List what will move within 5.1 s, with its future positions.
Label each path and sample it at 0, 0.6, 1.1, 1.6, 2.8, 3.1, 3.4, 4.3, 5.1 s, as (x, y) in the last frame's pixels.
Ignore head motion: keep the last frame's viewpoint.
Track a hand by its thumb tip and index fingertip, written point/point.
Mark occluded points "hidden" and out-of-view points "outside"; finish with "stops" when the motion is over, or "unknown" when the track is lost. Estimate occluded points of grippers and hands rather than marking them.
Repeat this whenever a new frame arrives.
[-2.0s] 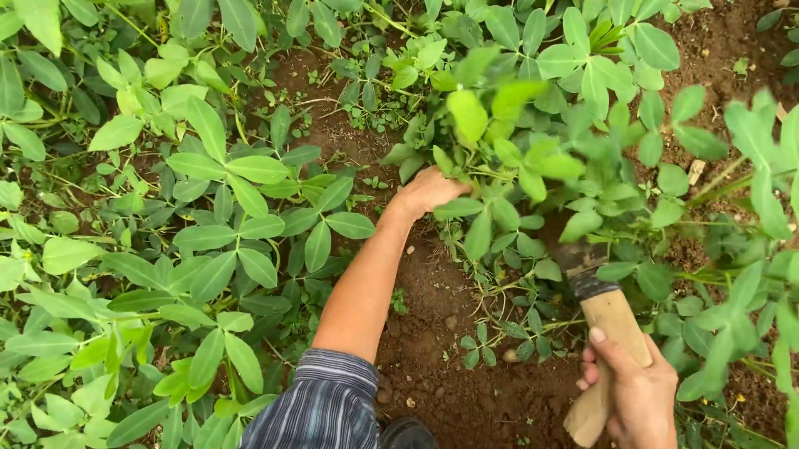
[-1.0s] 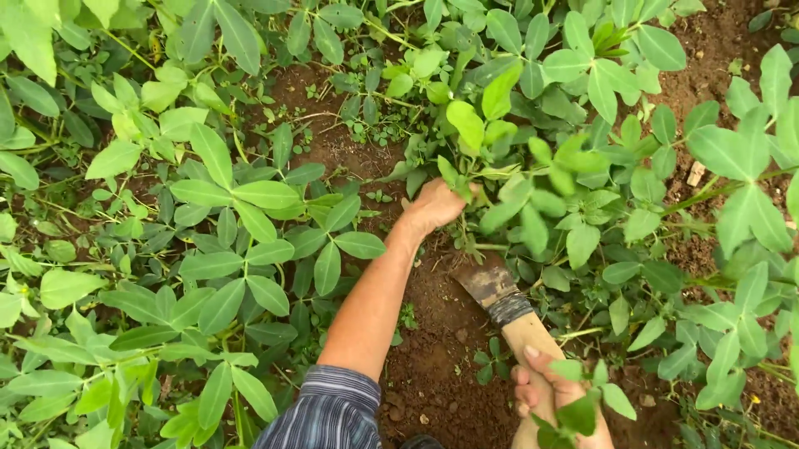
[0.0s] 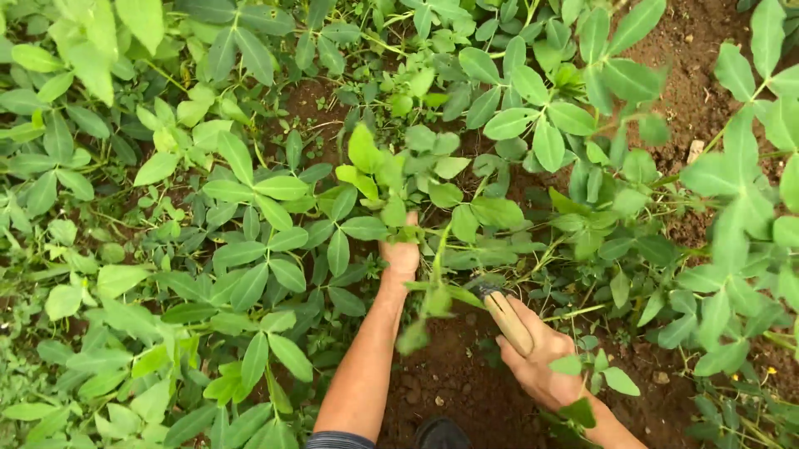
wooden-handled weeding knife: (492, 297) (553, 271) (505, 319) (461, 284) (486, 270) (471, 263) (547, 260) outside outside
bunch of broad-leaved weeds: (399, 181) (298, 258) (349, 194) (441, 195) (459, 201) (420, 207) (417, 152) outside outside
left hand: (415, 218)/(413, 217) (281, 270)/(289, 270) (376, 242)/(370, 236) (415, 234)/(412, 233) (430, 244)/(427, 222) (438, 249)/(434, 244) (488, 201)/(479, 190) outside outside
right hand: (500, 341)/(510, 296) (554, 312)/(558, 306) (524, 355)/(527, 365) (472, 311)/(468, 315) (487, 296)/(493, 302) (473, 304)/(484, 287) (562, 321)/(559, 277) outside outside

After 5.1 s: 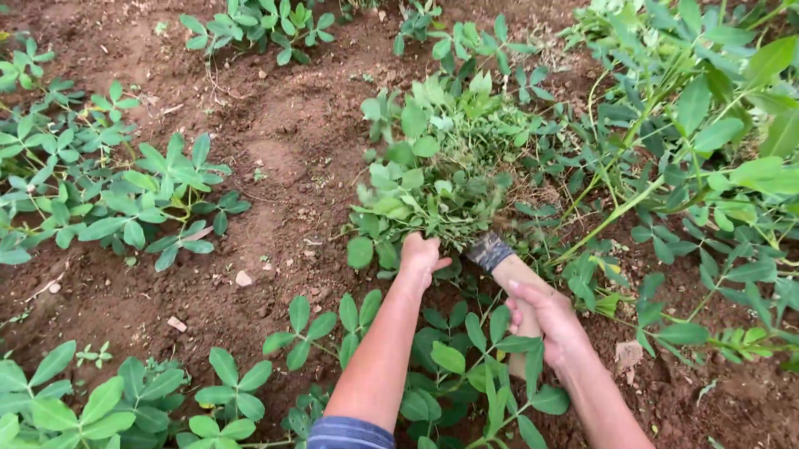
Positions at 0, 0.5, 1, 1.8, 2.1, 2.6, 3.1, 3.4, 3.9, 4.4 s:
wooden-handled weeding knife: (497, 259) (522, 221) (527, 233) (316, 277) (145, 402) outside outside outside outside outside
bunch of broad-leaved weeds: (424, 193) (445, 129) (330, 254) stops
left hand: (440, 235)/(438, 226) (464, 179)/(454, 163) (439, 197)/(434, 172) (279, 287)/(288, 275) (168, 405)/(178, 394) outside outside outside outside outside
right hand: (512, 282)/(515, 281) (522, 256)/(533, 245) (522, 271)/(532, 249) (368, 338)/(355, 268) (226, 447)/(181, 368) outside outside outside outside outside

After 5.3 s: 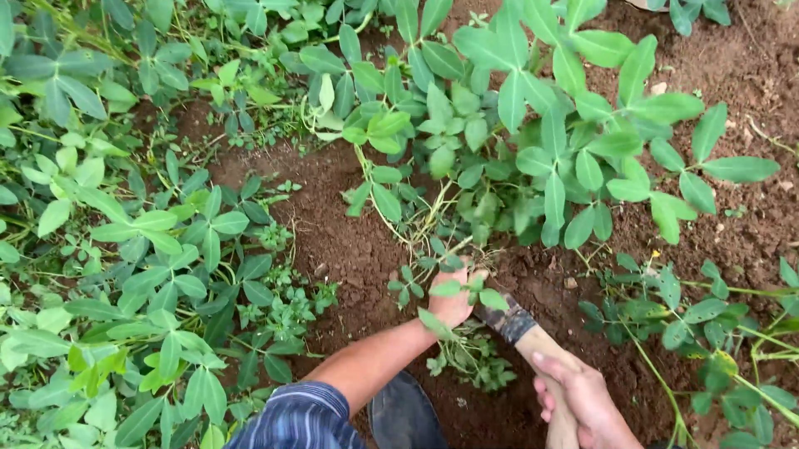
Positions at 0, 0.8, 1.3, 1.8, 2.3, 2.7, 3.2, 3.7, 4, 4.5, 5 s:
wooden-handled weeding knife: (521, 331) (545, 304) (553, 212) (467, 260) (459, 194) (536, 260) (527, 209) (563, 335) (525, 279) (525, 288) (557, 286)
bunch of thin stringy weeds: (464, 318) (398, 182) (230, 166) (281, 213) (138, 175) (419, 229) (422, 227) (459, 248) (449, 235) (456, 232) (470, 229)
left hand: (465, 265)/(474, 266) (366, 118)/(389, 167) (152, 92)/(191, 94) (266, 157)/(286, 171) outside/(45, 158) (460, 234)/(464, 234) (412, 204)/(416, 195) (461, 230)/(464, 231) (483, 225)/(460, 193) (473, 204)/(467, 229) (511, 214)/(481, 211)
right hand: (535, 362)/(535, 364) (554, 343)/(555, 338) (556, 252)/(562, 246) (474, 304)/(489, 274) (465, 233)/(475, 232) (519, 255)/(523, 254) (539, 254)/(543, 239) (580, 368)/(577, 369) (541, 303)/(536, 308) (537, 326)/(546, 309) (565, 316)/(558, 319)

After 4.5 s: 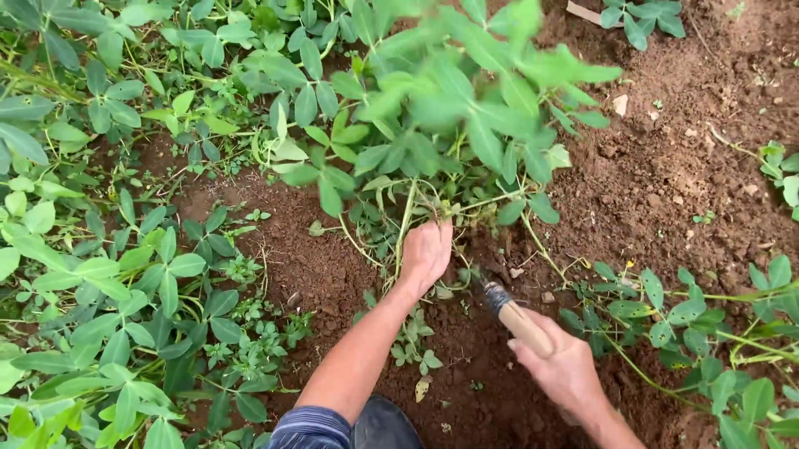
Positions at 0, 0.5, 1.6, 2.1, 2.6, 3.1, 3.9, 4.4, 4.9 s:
wooden-handled weeding knife: (501, 303) (533, 299) (553, 240) (499, 218) (552, 220) (518, 204) (541, 264) (538, 268) (513, 301)
bunch of thin stringy weeds: (431, 249) (445, 245) (401, 202) (440, 198) (435, 192) (465, 217) (475, 331) (282, 365) (239, 335)
left hand: (445, 220)/(442, 245) (484, 228)/(455, 226) (384, 159)/(395, 178) (452, 155)/(447, 153) (432, 153)/(425, 168) (490, 153)/(485, 134) (496, 355)/(481, 341) (267, 365)/(280, 363) (183, 349)/(210, 337)
right hand: (515, 343)/(524, 323) (543, 329)/(537, 332) (555, 273)/(557, 271) (499, 218)/(492, 219) (552, 246)/(549, 246) (526, 204)/(519, 205) (535, 297)/(542, 285) (540, 306)/(544, 299) unknown

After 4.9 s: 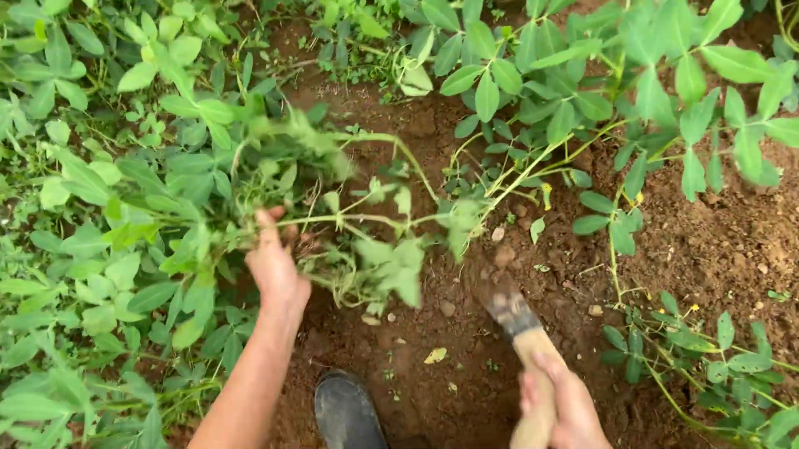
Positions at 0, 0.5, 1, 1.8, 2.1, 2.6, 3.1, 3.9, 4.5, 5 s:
wooden-handled weeding knife: (578, 298) (541, 319) (610, 310) (577, 287) (522, 298) (599, 307) (468, 358) (462, 322) (407, 268) (448, 217)
bunch of thin stringy weeds: (325, 224) (464, 225) (479, 249) (479, 283) (468, 292) (441, 269) (383, 212) (388, 231) (223, 255) (202, 274)
left hand: (279, 214)/(299, 216) (461, 232)/(459, 197) (473, 262)/(473, 238) (444, 298)/(450, 291) (441, 296)/(451, 291) (416, 292)/(417, 274) (369, 206)/(366, 198) (392, 237)/(395, 238) (214, 252)/(206, 239) (174, 298)/(178, 287)

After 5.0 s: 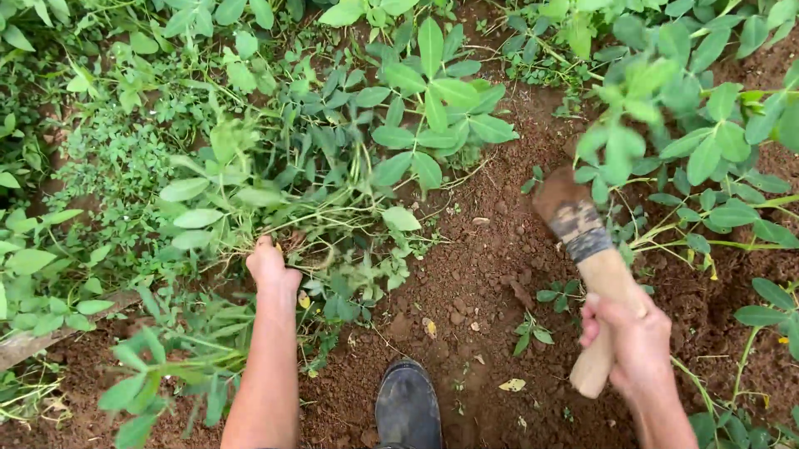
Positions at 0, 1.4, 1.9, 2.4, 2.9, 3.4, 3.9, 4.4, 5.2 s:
wooden-handled weeding knife: (592, 249) (526, 318) (523, 223) (519, 214) (509, 240) (512, 225) (495, 242) (473, 217) (528, 245)
bunch of thin stringy weeds: (300, 218) (420, 263) (472, 203) (518, 168) (465, 218) (458, 212) (439, 229) (445, 179) (445, 200)
left hand: (269, 232)/(275, 224) (434, 260)/(433, 260) (484, 181)/(469, 148) (509, 151)/(508, 145) (453, 184)/(445, 175) (452, 199)/(437, 176) (439, 209)/(434, 212) (419, 156)/(407, 144) (452, 165)/(449, 157)
right hand: (593, 303)/(599, 283) (538, 369)/(545, 379) (520, 251)/(517, 253) (524, 243)/(525, 252) (511, 293)/(536, 262) (516, 258)/(519, 263) (505, 290)/(525, 263) (477, 256)/(481, 259) (539, 285)/(534, 283)

